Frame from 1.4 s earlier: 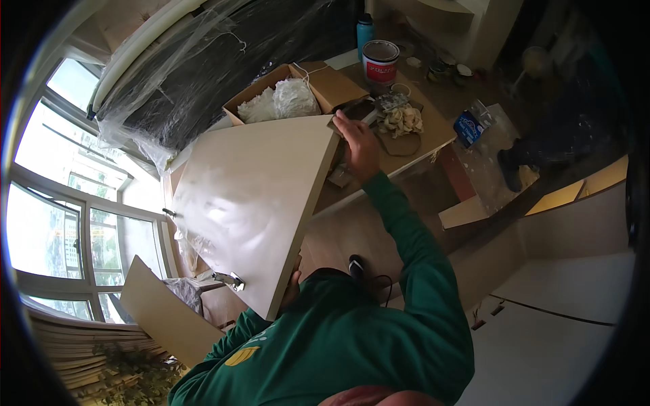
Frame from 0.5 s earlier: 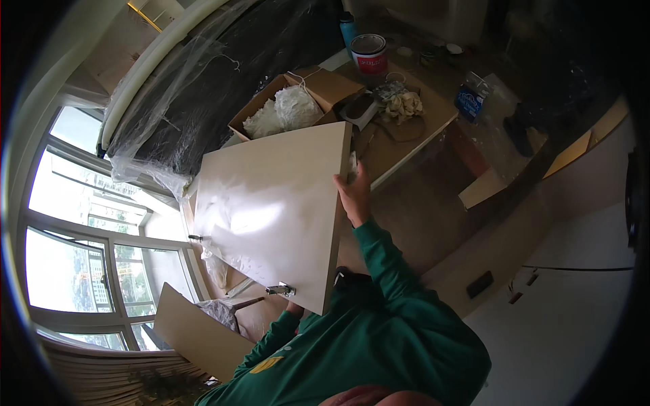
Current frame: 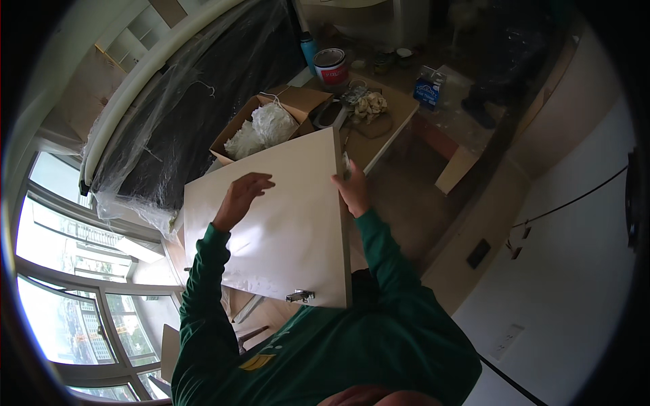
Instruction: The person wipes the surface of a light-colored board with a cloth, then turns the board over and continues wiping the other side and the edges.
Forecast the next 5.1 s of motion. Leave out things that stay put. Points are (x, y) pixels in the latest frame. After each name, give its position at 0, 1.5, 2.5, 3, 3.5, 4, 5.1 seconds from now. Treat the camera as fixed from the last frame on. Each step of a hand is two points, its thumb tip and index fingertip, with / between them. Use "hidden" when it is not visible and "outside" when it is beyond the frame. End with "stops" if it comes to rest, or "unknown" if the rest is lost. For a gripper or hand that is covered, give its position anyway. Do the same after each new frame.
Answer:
cream cabinet door with metal hinges: (270, 218) (283, 233) (286, 234) (284, 234) (284, 236) (281, 237) (279, 240)
small folded gray sanding cloth: (344, 164) (323, 143) (323, 144) (323, 143) (322, 142) (323, 142) (325, 171)
left hand: (262, 182)/(268, 178) (314, 133)/(300, 147) (312, 141)/(307, 143) (313, 139)/(302, 147) (310, 135)/(301, 147) (308, 137)/(296, 147) (302, 140)/(295, 144)
right hand: (334, 174)/(341, 159) (331, 167)/(328, 152) (329, 167)/(327, 151) (328, 161)/(327, 146) (327, 163)/(326, 148) (325, 159)/(323, 143) (326, 192)/(325, 175)

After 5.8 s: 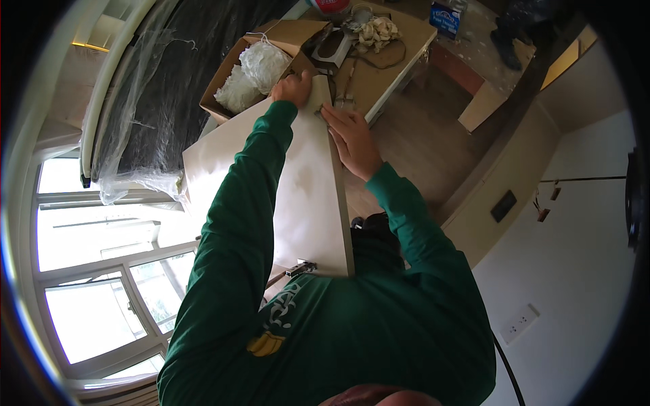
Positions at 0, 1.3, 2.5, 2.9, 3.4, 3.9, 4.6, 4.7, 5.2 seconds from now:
small folded gray sanding cloth: (322, 111) (320, 123) (366, 207) (363, 206) (353, 200) (349, 184) (349, 174) (344, 157) (344, 165)
left hand: (305, 70)/(295, 82) (293, 81)/(291, 77) (301, 67)/(291, 73) (302, 71)/(295, 73) (300, 72)/(296, 71) (293, 78)/(292, 72) stops
right hand: (334, 133)/(325, 114) (331, 137)/(321, 118) (376, 211)/(376, 199) (362, 211)/(361, 210) (343, 199)/(347, 204) (337, 187)/(343, 192) (336, 177)/(342, 180) (333, 163)/(338, 168) (333, 167)/(338, 169)

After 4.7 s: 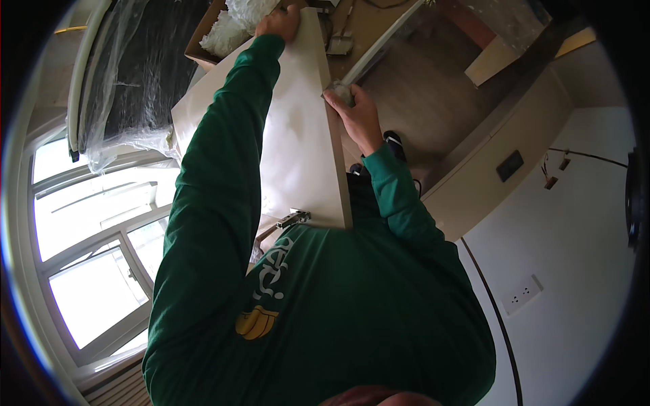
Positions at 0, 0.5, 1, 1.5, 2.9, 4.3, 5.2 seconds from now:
cream cabinet door with metal hinges: (272, 134) (271, 135) (276, 130) (277, 132) (274, 134) (290, 126) (271, 123)
small folded gray sanding cloth: (340, 93) (341, 102) (349, 106) (346, 97) (342, 116) (314, 10) (378, 152)
left hand: (285, 16)/(285, 11) (286, 16)/(283, 12) (295, 13)/(291, 9) (289, 15)/(287, 10) (285, 15)/(282, 13) (302, 3)/(296, 14) (325, 51)/outside
right hand: (328, 99)/(334, 105) (328, 103)/(334, 107) (331, 103)/(337, 107) (329, 93)/(334, 95) (329, 119)/(334, 122) (317, 46)/(313, 21) (384, 151)/(378, 136)

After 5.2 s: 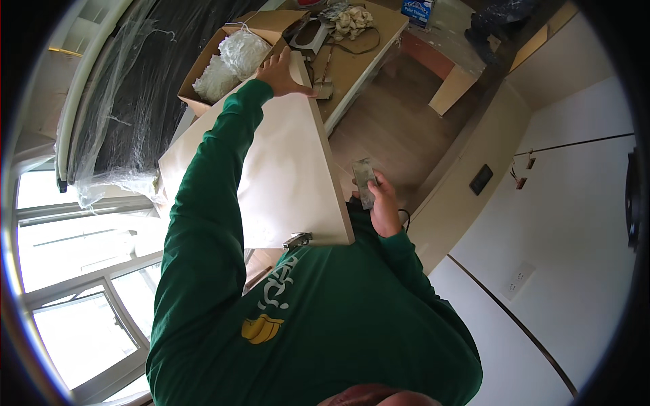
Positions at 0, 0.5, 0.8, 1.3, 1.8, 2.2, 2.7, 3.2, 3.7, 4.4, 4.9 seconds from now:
small folded gray sanding cloth: (365, 182) (347, 201) (353, 197) (351, 189) (353, 234) (351, 230) (349, 224) (346, 218) (351, 232) (344, 222) (339, 211)
left hand: (311, 95)/(284, 47) (327, 147)/(310, 81) (321, 134)/(302, 77) (281, 56)/(262, 65) (286, 51)/(263, 59) (281, 49)/(257, 58) (278, 52)/(258, 58) stops
right hand: (370, 180)/(362, 168) (338, 193)/(328, 177) (346, 188)/(336, 174) (356, 191)/(348, 177) (349, 241)/(354, 225) (346, 245)/(350, 228) (342, 236)/(341, 221) (342, 236)/(339, 220) (345, 242)/(341, 227) (339, 229)/(336, 213) (336, 221)/(334, 205)

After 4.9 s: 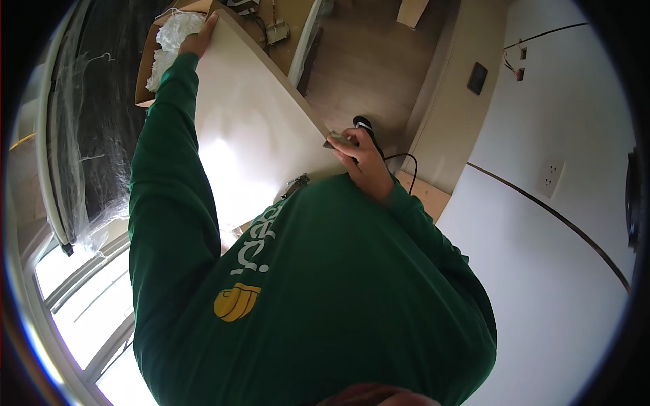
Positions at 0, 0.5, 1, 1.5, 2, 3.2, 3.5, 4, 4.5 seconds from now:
small folded gray sanding cloth: (337, 141) (326, 125) (336, 134) (313, 108) (328, 126) (364, 169) (350, 154) (364, 177) (357, 166)
right hand: (338, 153)/(330, 137) (326, 140)/(317, 124) (334, 149)/(325, 133) (316, 124)/(307, 109) (324, 137)/(316, 122) (365, 186)/(358, 170) (353, 173)/(344, 157) (367, 186)/(359, 173) (357, 179)/(351, 163)

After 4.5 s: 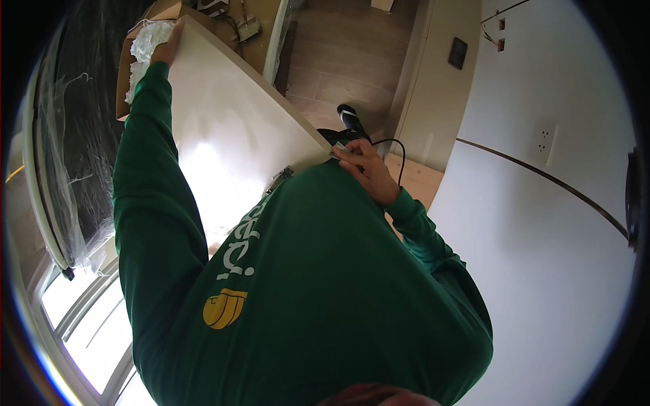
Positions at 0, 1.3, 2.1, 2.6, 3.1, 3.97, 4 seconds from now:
small folded gray sanding cloth: (340, 150) (355, 152) (340, 153) (342, 155) (338, 152) (359, 151) (356, 151)
right hand: (342, 164)/(334, 148) (359, 166)/(351, 150) (343, 167)/(333, 154) (342, 170)/(334, 153) (340, 167)/(328, 151) (353, 155)/(352, 151) (351, 156)/(351, 152)

